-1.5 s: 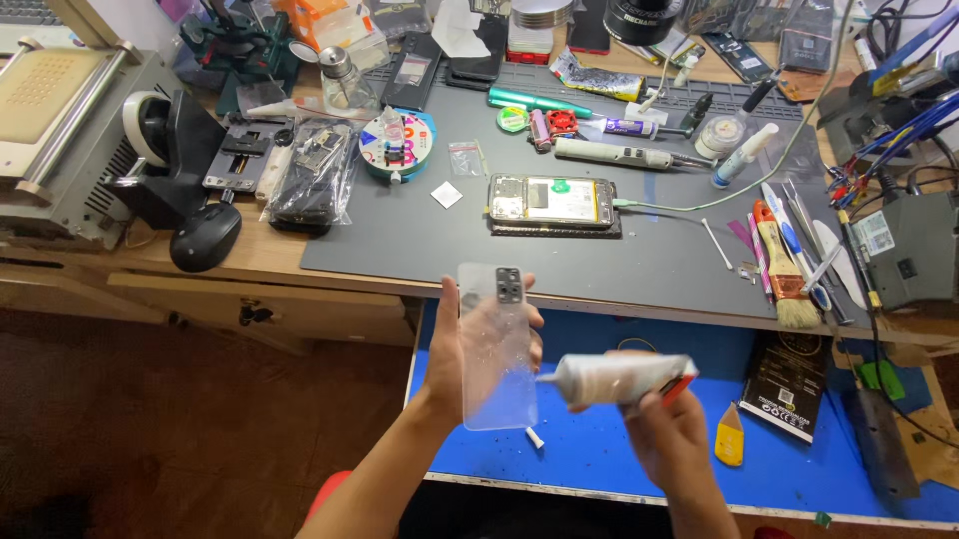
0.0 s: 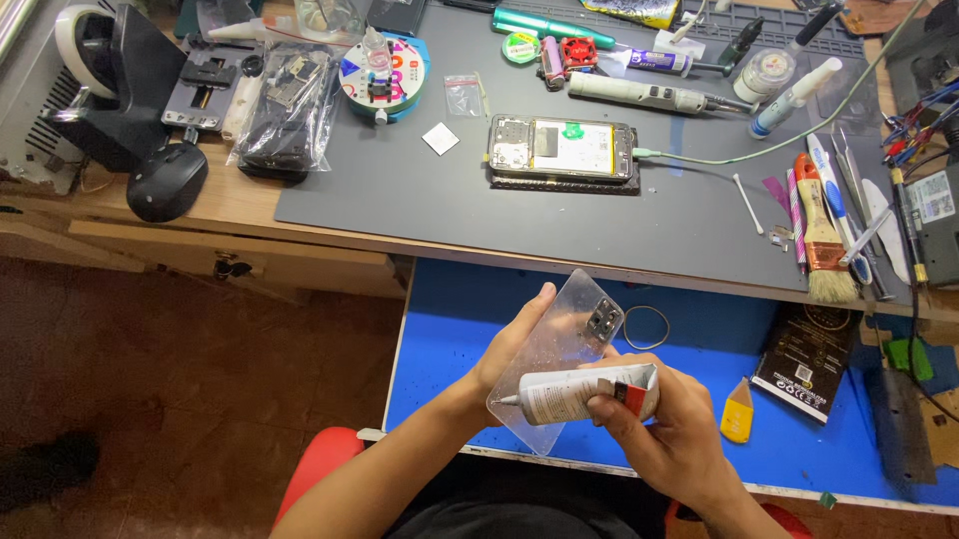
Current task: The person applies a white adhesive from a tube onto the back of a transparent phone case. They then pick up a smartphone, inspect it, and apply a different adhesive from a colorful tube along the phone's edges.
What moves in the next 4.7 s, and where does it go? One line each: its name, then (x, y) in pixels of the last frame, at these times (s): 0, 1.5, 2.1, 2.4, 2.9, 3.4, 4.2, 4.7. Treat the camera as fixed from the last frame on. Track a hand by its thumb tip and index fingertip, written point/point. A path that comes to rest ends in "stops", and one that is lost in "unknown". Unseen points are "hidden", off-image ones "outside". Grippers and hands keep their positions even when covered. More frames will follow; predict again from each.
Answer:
white adhesive tube: (584, 394) (582, 382) (586, 374) (588, 371) (592, 363) (596, 356) (608, 340) (613, 334)
right hand: (594, 399)/(589, 379) (593, 387)/(588, 369) (595, 379)/(592, 363) (601, 376)/(600, 360) (605, 369)/(608, 357) (610, 362)/(615, 353) (622, 346)/(623, 338) (626, 341)/(627, 331)

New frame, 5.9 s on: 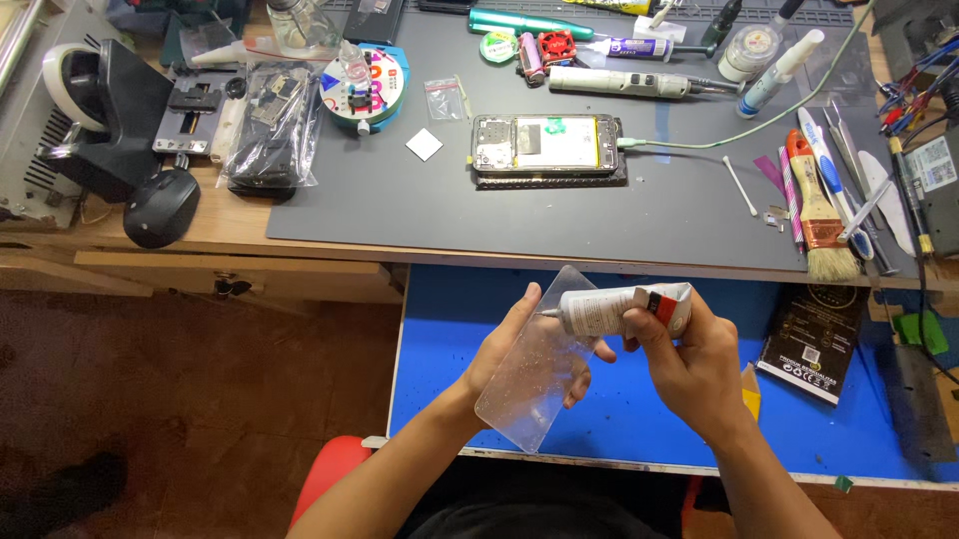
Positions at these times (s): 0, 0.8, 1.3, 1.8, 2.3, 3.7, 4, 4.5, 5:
white adhesive tube: (622, 310) (635, 299) (642, 289) (651, 282) (659, 277) stops
left hand: (535, 278)/(609, 324) (537, 284)/(611, 323) (536, 284)/(613, 325) (538, 284)/(615, 328) (542, 288)/(614, 327) (540, 288)/(608, 321) (536, 286)/(607, 317) (527, 282)/(601, 311) (519, 275)/(594, 304)
right hand: (638, 312)/(641, 326) (645, 299)/(650, 315) (653, 291)/(656, 307) (657, 279)/(661, 301) (669, 270)/(669, 294) stops

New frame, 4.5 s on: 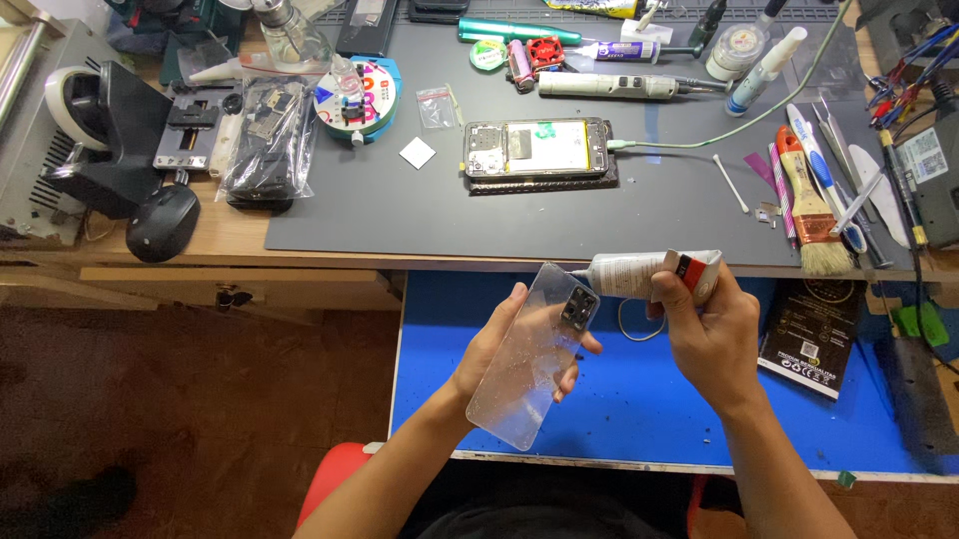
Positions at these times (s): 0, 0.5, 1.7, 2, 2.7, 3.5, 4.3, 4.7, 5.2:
transparent phone back cover: (532, 356) (525, 350) (511, 339) (507, 337) (503, 334) (500, 332) (498, 330) stops
white adhesive tube: (653, 275) (652, 275) (655, 275) (655, 275) (652, 276) (645, 282) (638, 289) (633, 294) (628, 300)
left hand: (519, 285)/(594, 312) (511, 279)/(586, 306) (493, 269)/(569, 295) (493, 270)/(567, 292) (485, 268)/(562, 288) (483, 261)/(560, 292) (479, 263)/(550, 281) stops
right hand: (660, 269)/(664, 290) (661, 270)/(664, 290) (659, 272)/(665, 291) (659, 271)/(665, 292) (656, 271)/(663, 292) (648, 279)/(659, 300) (644, 283)/(652, 305) (637, 291)/(647, 307) (635, 302)/(644, 314)

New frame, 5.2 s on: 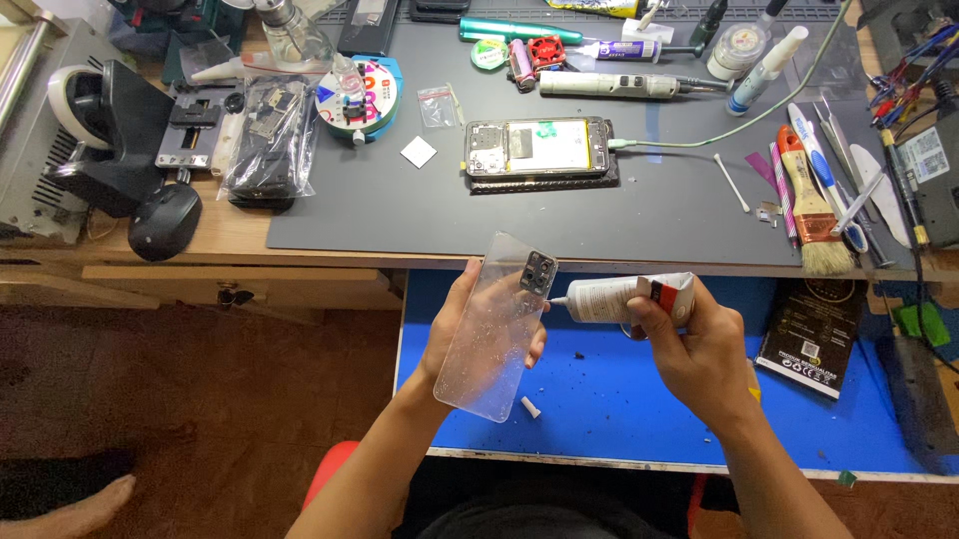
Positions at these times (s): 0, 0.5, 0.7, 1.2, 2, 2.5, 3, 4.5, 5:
transparent phone back cover: (494, 326) (493, 325) (492, 325) (490, 324) (486, 321) (483, 317) (481, 315) (473, 309) (470, 306)
white adhesive tube: (628, 299) (623, 306) (620, 308) (615, 314) (607, 326) (600, 332) (594, 340) (578, 364) (574, 369)
left hand: (476, 259)/(547, 277) (472, 259)/(545, 274) (471, 259)/(542, 274) (468, 260)/(539, 274) (462, 256)/(531, 270) (458, 253)/(526, 271) (455, 252)/(524, 271) (444, 248)/(510, 259) (441, 247)/(508, 258)
right hand: (636, 302)/(645, 313) (631, 304)/(641, 317) (630, 308)/(638, 318) (628, 316)/(635, 323) (615, 326)/(626, 330) (611, 339)/(616, 325) (603, 346)/(612, 341) (587, 371)/(593, 363) (584, 376)/(588, 367)

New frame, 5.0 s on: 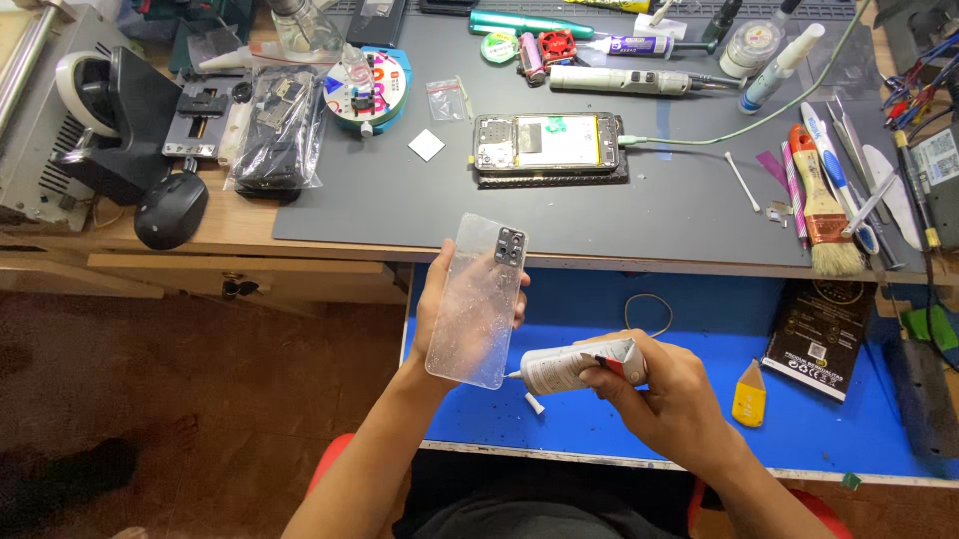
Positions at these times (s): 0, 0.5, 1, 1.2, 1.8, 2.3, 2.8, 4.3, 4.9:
transparent phone back cover: (477, 301) (477, 301) (482, 302) (486, 306) (496, 311) (506, 316) (515, 322) (534, 341) (543, 349)
white adhesive tube: (580, 365) (576, 372) (573, 375) (572, 375) (569, 377) (566, 380) (566, 382) (651, 318) (682, 326)
left hand: (448, 241)/(515, 253) (448, 240)/(516, 258) (454, 244)/(521, 259) (459, 246)/(525, 263) (471, 250)/(536, 268) (482, 256)/(547, 273) (493, 261)/(559, 281) (515, 274)/(581, 292) (523, 284)/(593, 299)
right hand: (590, 372)/(594, 364) (585, 380)/(586, 367) (580, 381)/(580, 366) (580, 383)/(584, 370) (577, 386)/(577, 370) (574, 389)/(573, 369) (574, 392)/(568, 371) (678, 320)/(658, 321) (747, 312)/(654, 323)

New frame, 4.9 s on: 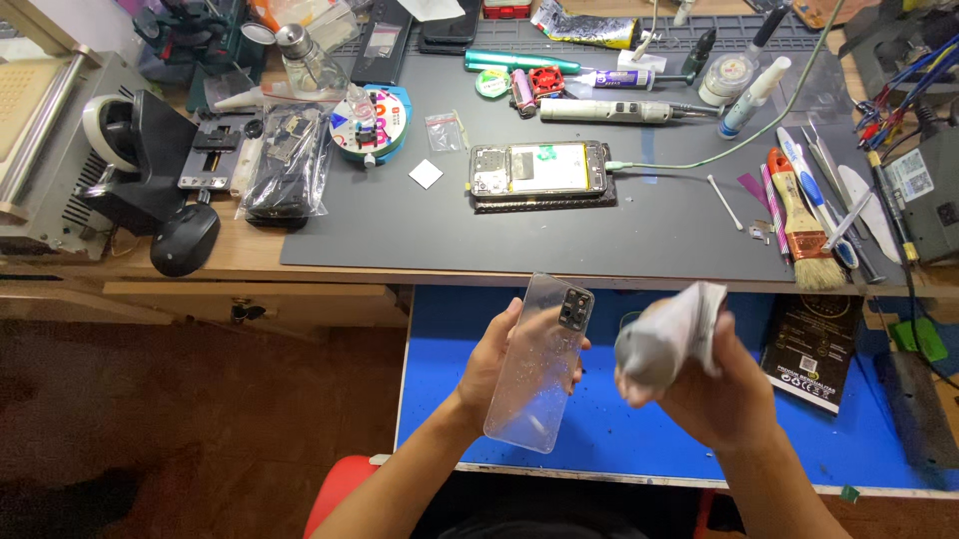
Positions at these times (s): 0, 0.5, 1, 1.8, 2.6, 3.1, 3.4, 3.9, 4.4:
transparent phone back cover: (538, 362) (472, 318) (411, 270) (383, 246) stops
white adhesive tube: (667, 335) (591, 423) (697, 270) (708, 274) (710, 285) (608, 331) stops
small white tube cap: (535, 422) (535, 422) (535, 422) (535, 422) (552, 380) (521, 306) stops
left hand: (518, 300)/(585, 313) (423, 271)/(490, 263) (354, 251)/(402, 224) (343, 253)/(279, 243) (553, 385)/(550, 386) (516, 319)/(523, 299) (515, 320)/(524, 303) stops
right hand: (725, 320)/(641, 333) (642, 396)/(596, 408) (746, 278)/(686, 262) (767, 279)/(698, 285) (786, 301)/(717, 258) (635, 339)/(604, 300) stops

